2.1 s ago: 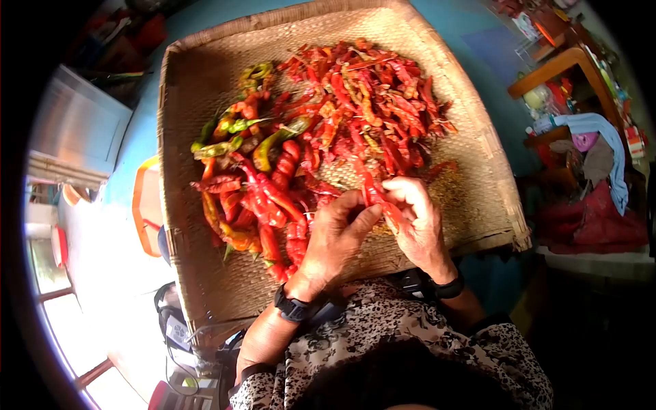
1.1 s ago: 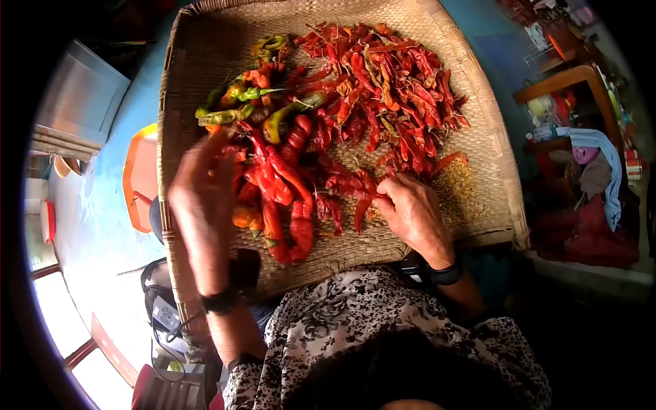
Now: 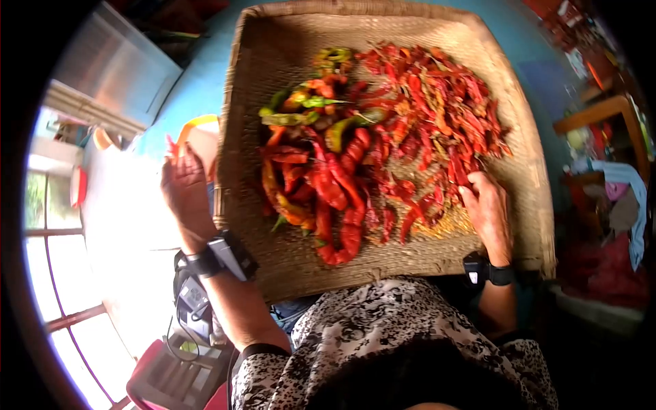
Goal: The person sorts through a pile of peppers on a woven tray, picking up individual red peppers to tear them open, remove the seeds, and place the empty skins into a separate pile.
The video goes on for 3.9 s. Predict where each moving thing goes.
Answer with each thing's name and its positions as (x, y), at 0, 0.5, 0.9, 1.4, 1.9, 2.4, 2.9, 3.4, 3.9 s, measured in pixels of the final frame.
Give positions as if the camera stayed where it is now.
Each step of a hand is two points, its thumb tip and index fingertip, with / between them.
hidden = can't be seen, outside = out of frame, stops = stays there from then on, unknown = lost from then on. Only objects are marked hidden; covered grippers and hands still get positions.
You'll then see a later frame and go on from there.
red pepper: (461, 176) (429, 195) (192, 146) hidden hidden hidden hidden hidden hidden
orange-red pepper: (491, 187) (491, 187) (484, 194) (475, 203) (430, 208) (172, 148) hidden hidden hidden
curved red pepper: hidden hidden hidden hidden hidden (460, 187) (469, 184) (184, 139) hidden
left hand: (164, 157)/(175, 144) (432, 207)/(428, 192) (233, 130)/(241, 122) (305, 152)/(305, 132) (433, 227)/(430, 205) (172, 151)/(156, 144) (415, 210)/(413, 201) (203, 143)/(218, 135) (288, 148)/(287, 130)
right hand: (464, 188)/(471, 179) (439, 206)/(442, 203) (477, 192)/(479, 184) (492, 203)/(491, 199) (428, 234)/(437, 228) (458, 192)/(466, 176) (460, 221)/(463, 217) (402, 194)/(411, 164) (419, 190)/(423, 188)

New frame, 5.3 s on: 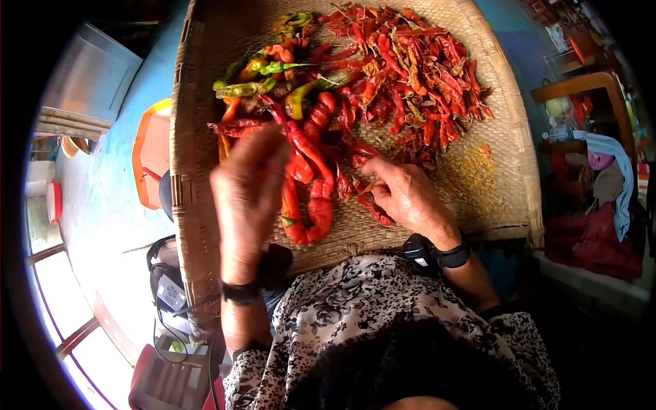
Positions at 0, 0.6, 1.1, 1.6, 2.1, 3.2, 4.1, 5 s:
red pepper: (361, 160) (360, 146) hidden hidden hidden hidden hidden hidden
red pepper: hidden hidden (341, 172) (376, 158) (356, 160) hidden hidden hidden
red pepper: hidden hidden hidden hidden hidden (395, 183) (390, 168) hidden
left hand: (285, 147)/(283, 125) (332, 161)/(335, 151) (177, 153)/(159, 137) (367, 173)/(365, 165) (353, 182)/(354, 174) (243, 143)/(248, 132) (394, 189)/(389, 175) (356, 172)/(355, 153)
right hand: (374, 188)/(371, 168) (384, 164)/(385, 162) (339, 173)/(345, 165) (369, 182)/(373, 179) (365, 180)/(363, 178) (403, 157)/(401, 145) (395, 174)/(399, 174) (388, 145)/(391, 144)

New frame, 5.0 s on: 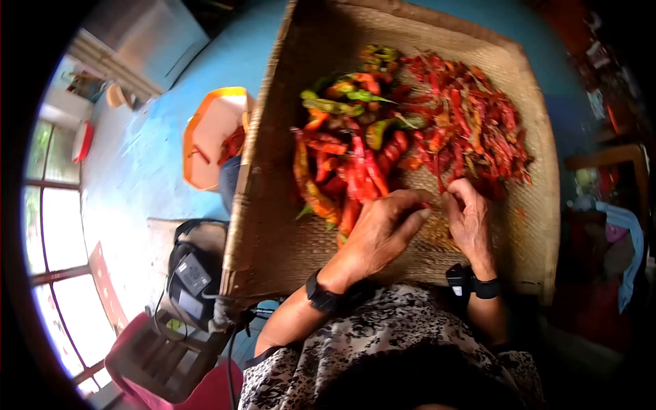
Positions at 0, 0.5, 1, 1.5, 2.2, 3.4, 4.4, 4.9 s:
dark red pepper: (422, 206) (389, 151) hidden hidden hidden hidden hidden hidden
red pepper: hidden (424, 202) (412, 194) (426, 211) hidden hidden hidden hidden
orange dried pepper: hidden hidden hidden hidden hidden hidden (460, 234) (448, 223)
left hand: (426, 210)/(425, 194) (396, 179)/(396, 184) (305, 137)/(307, 119) (424, 200)/(425, 204) (284, 130)/(294, 105) (231, 138)/(246, 110) (244, 129)/(212, 115) (447, 235)/(449, 223)
right hand: (447, 192)/(450, 192) (441, 217)/(441, 216) (431, 202)/(437, 200) (436, 221)/(441, 222) (479, 193)/(486, 183) (475, 216)/(477, 204) (474, 220)/(471, 212) (448, 233)/(451, 227)

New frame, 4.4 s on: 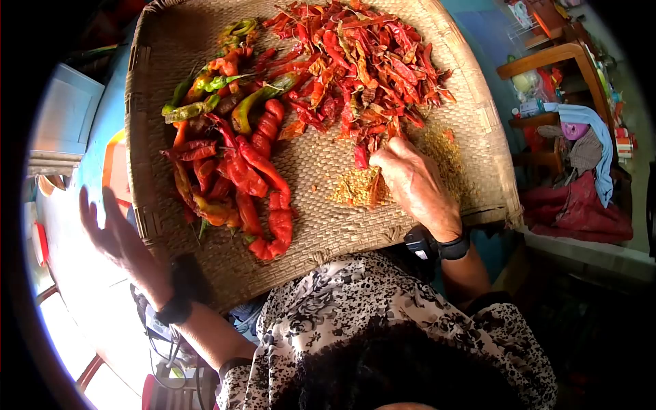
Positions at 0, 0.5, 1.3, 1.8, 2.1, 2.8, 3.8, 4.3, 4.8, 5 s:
orange dried pepper: (377, 187) (346, 183) hidden hidden hidden hidden hidden hidden hidden hidden
dried red pepper: hidden hidden (315, 172) (107, 178) hidden hidden hidden hidden hidden hidden
dried red pepper: hidden hidden hidden hidden (369, 130) (371, 150) hidden hidden hidden hidden
thin orange-red pepper: hidden hidden hidden hidden hidden hidden (326, 204) (186, 172) hidden hidden
long red pepper: hidden hidden hidden hidden hidden hidden hidden (349, 163) (357, 165) (340, 175)
left hand: (107, 187)/(88, 184) (349, 198)/(346, 183) (200, 177)/(206, 155) (117, 186)/(129, 182) (86, 225)/(90, 205) (361, 178)/(360, 160) (173, 173)/(178, 142) (226, 176)/(220, 167) (91, 202)/(101, 161) (292, 182)/(287, 163)
right hand: (389, 165)/(381, 157) (351, 194)/(353, 186) (310, 201)/(325, 204) (368, 145)/(367, 136) (384, 129)/(374, 114) (369, 175)/(369, 170) (330, 186)/(334, 197) (361, 148)/(368, 142) (376, 140)/(378, 133) (364, 154)/(366, 146)

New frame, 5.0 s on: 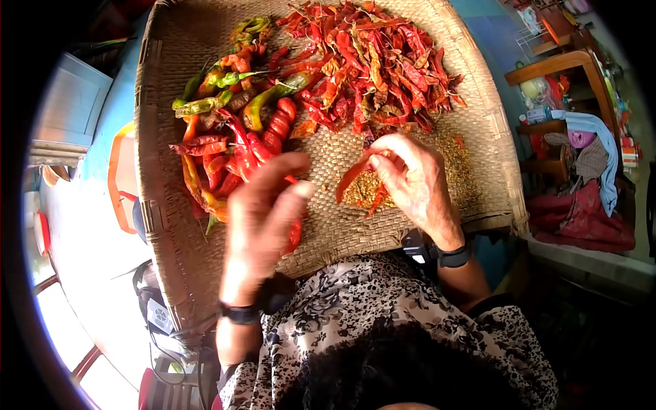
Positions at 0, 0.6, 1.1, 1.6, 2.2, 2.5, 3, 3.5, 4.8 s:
long red pepper: (352, 176) (91, 189) hidden hidden hidden hidden hidden hidden hidden
short dark red pepper: hidden (369, 152) (361, 149) (267, 175) hidden hidden hidden hidden hidden
small orange dried pepper: hidden hidden hidden hidden (379, 141) (379, 146) (370, 178) (328, 184) hidden
left hand: (306, 182)/(300, 162) (103, 192)/(108, 167) (215, 162)/(223, 143) (256, 165)/(262, 168) (150, 170)/(149, 145) (304, 178)/(307, 165) (336, 187)/(336, 175) (336, 190)/(332, 173) (174, 174)/(189, 165)
right hand: (376, 156)/(378, 149) (370, 156)/(381, 145) (371, 159)/(376, 157) (386, 159)/(385, 152) (396, 136)/(385, 124) (395, 132)/(399, 132) (400, 156)/(389, 147) (352, 175)/(348, 167) (363, 161)/(366, 145)

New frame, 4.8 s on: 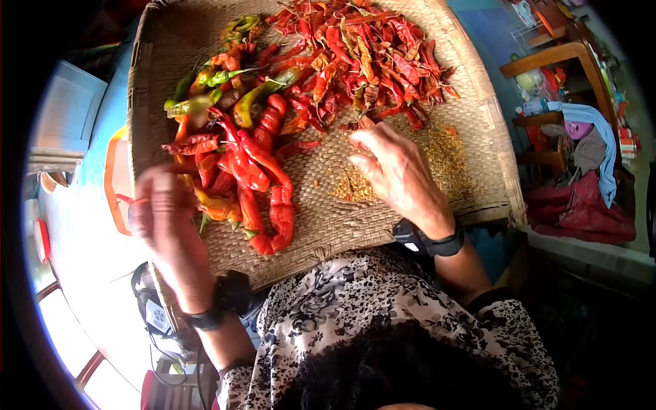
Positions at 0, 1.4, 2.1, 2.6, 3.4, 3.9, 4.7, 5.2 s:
orange dried pepper: hidden (364, 134) (199, 180) hidden hidden hidden hidden hidden
slender red pepper: (297, 149) (297, 149) (297, 149) (293, 150) (327, 174) (229, 189) hidden hidden
orange pepper: hidden hidden hidden hidden hidden (333, 167) (276, 161) hidden
small red pepper: hidden hidden hidden hidden hidden (335, 188) (313, 169) (305, 156)
left hand: (162, 172)/(177, 163) (108, 201)/(92, 196) (175, 176)/(190, 174) (117, 193)/(118, 171) (329, 175)/(329, 159) (193, 169)/(198, 165) (271, 179)/(269, 178) (158, 190)/(167, 156)
right hand: (354, 154)/(356, 138) (378, 141)/(386, 133) (309, 161)/(314, 140) (309, 137)/(308, 124) (337, 173)/(341, 171) (339, 157)/(340, 165) (328, 170)/(316, 170) (307, 173)/(298, 146)

